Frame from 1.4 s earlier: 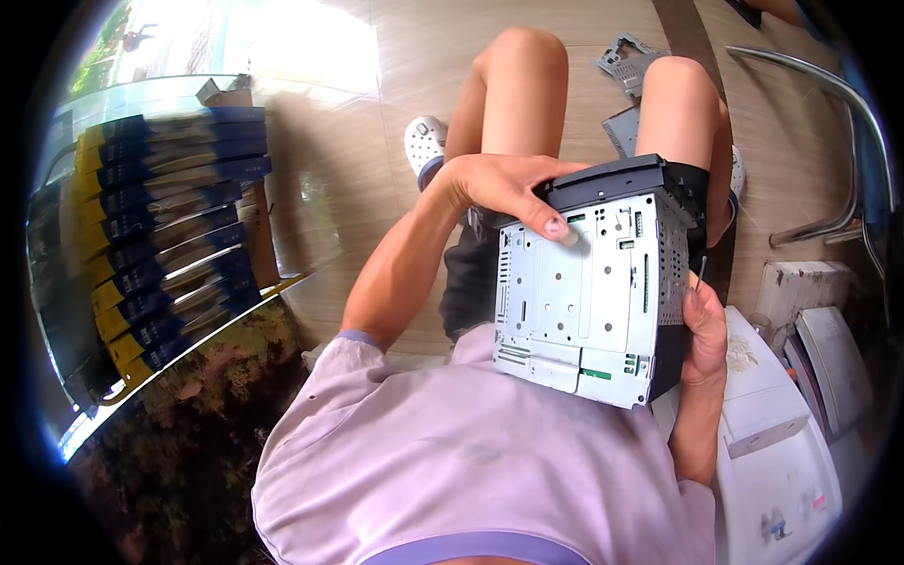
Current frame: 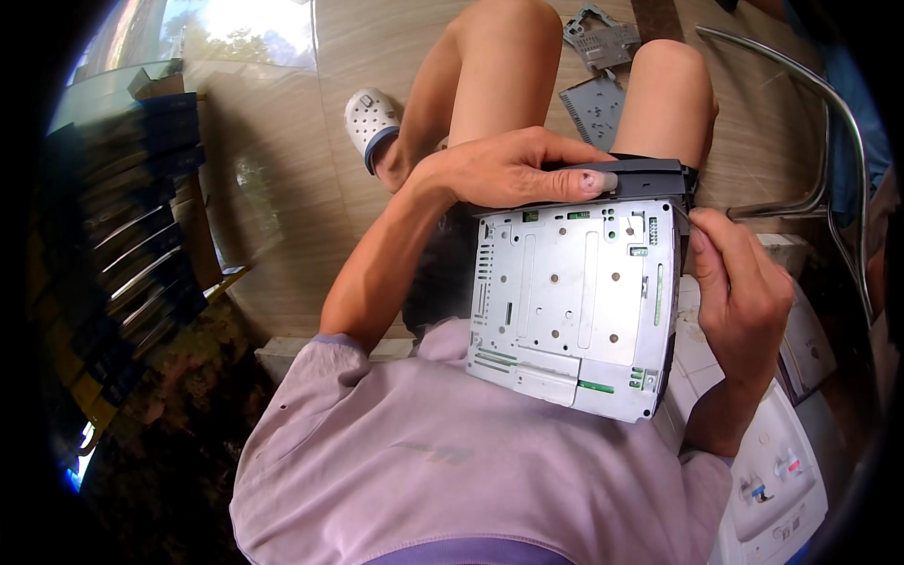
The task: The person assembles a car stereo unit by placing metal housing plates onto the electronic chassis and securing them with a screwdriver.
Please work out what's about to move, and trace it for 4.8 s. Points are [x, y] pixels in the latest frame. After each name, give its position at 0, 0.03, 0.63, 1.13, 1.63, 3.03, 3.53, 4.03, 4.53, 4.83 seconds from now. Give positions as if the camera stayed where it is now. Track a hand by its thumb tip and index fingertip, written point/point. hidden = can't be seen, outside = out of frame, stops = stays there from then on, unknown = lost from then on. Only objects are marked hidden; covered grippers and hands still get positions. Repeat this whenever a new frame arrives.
silver car stereo with black faceplate: [576, 290] [576, 290] [581, 299] [591, 318] stops
small screwdriver: [686, 218] [687, 217] [693, 221] [702, 249] [705, 253] [689, 243] [682, 242] [682, 243] [678, 243] [684, 249]
left hand: [601, 189]/[619, 174] [601, 188]/[620, 173] [621, 279]/[625, 188] [631, 313]/[651, 180] [633, 316]/[650, 173] [647, 324]/[641, 162] [648, 321]/[637, 169] [649, 317]/[634, 175] [646, 318]/[626, 174] [643, 318]/[628, 180]
right hand: [699, 233]/[701, 216] [700, 233]/[701, 216] [723, 254]/[714, 223] [729, 287]/[716, 248] [725, 286]/[715, 251] [715, 266]/[706, 247] [705, 257]/[696, 248] [701, 250]/[701, 250] [703, 261]/[703, 259] [695, 261]/[701, 257]

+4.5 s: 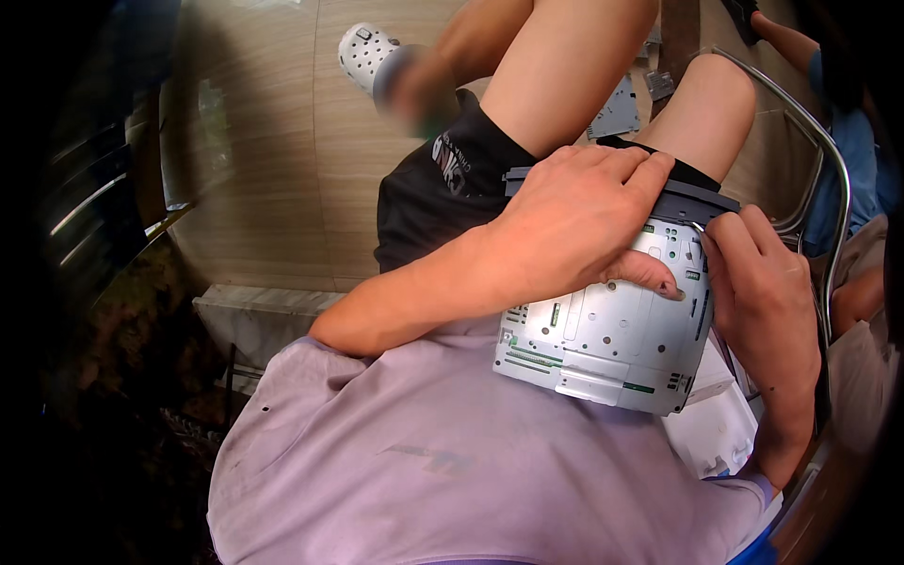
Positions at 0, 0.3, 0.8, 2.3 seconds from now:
small screwdriver: [701, 230] [704, 237] [735, 246] [720, 236]
left hand: [661, 296]/[662, 156] [656, 296]/[662, 162] [640, 280]/[639, 157] [650, 286]/[685, 189]
right hand: [719, 252]/[724, 249] [711, 250]/[720, 247] [744, 265]/[751, 258] [721, 243]/[732, 234]

